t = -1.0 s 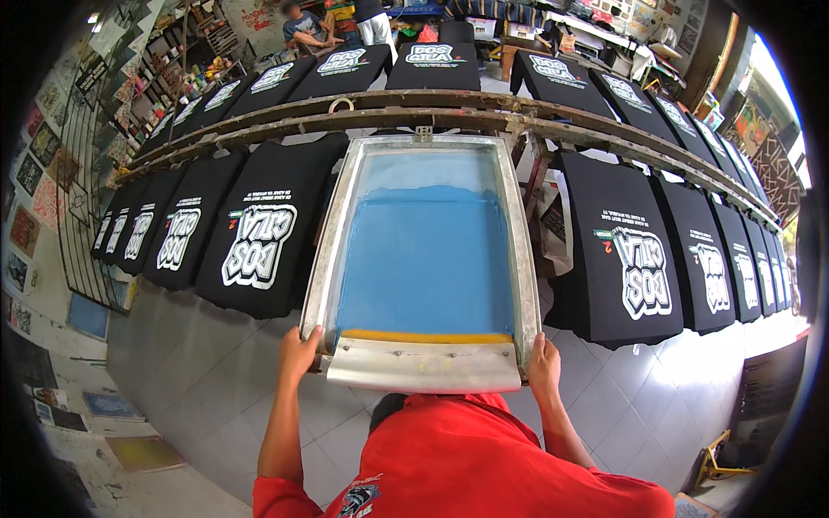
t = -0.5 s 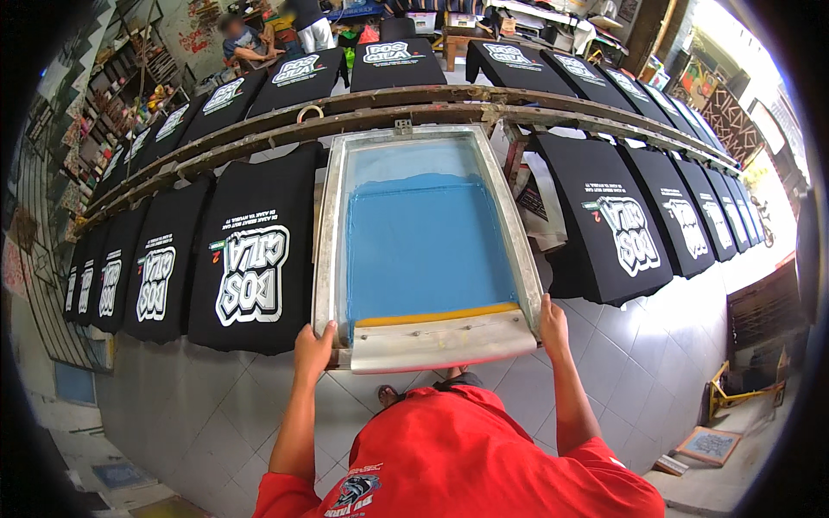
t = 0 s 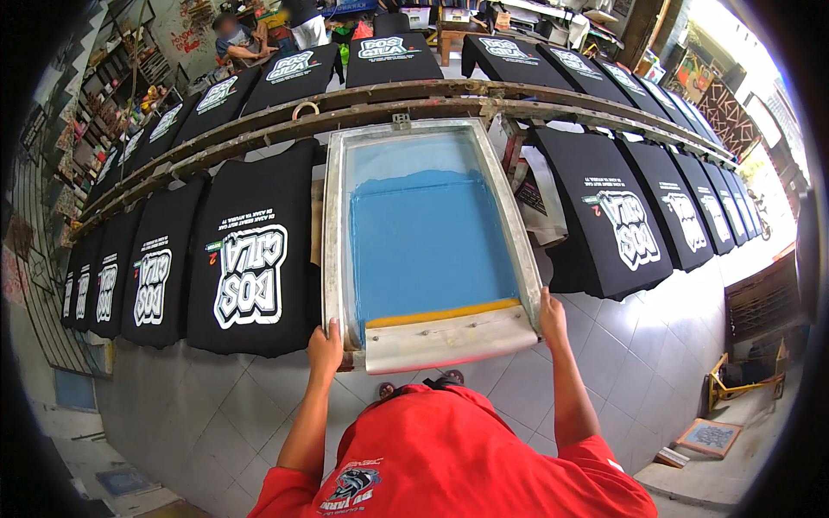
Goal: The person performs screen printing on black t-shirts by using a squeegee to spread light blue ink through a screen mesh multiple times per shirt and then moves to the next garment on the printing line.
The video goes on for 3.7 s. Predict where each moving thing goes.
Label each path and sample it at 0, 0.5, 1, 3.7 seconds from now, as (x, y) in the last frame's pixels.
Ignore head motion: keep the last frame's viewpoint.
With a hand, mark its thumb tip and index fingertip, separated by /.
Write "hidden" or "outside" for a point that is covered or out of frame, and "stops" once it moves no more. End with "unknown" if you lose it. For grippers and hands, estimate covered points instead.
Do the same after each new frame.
left hand: (333, 319)/(330, 330) (304, 341)/(313, 344) (323, 336)/(329, 336) (359, 352)/(368, 335)
right hand: (545, 288)/(539, 305) (532, 318)/(544, 298) (513, 351)/(514, 328) (518, 331)/(515, 321)

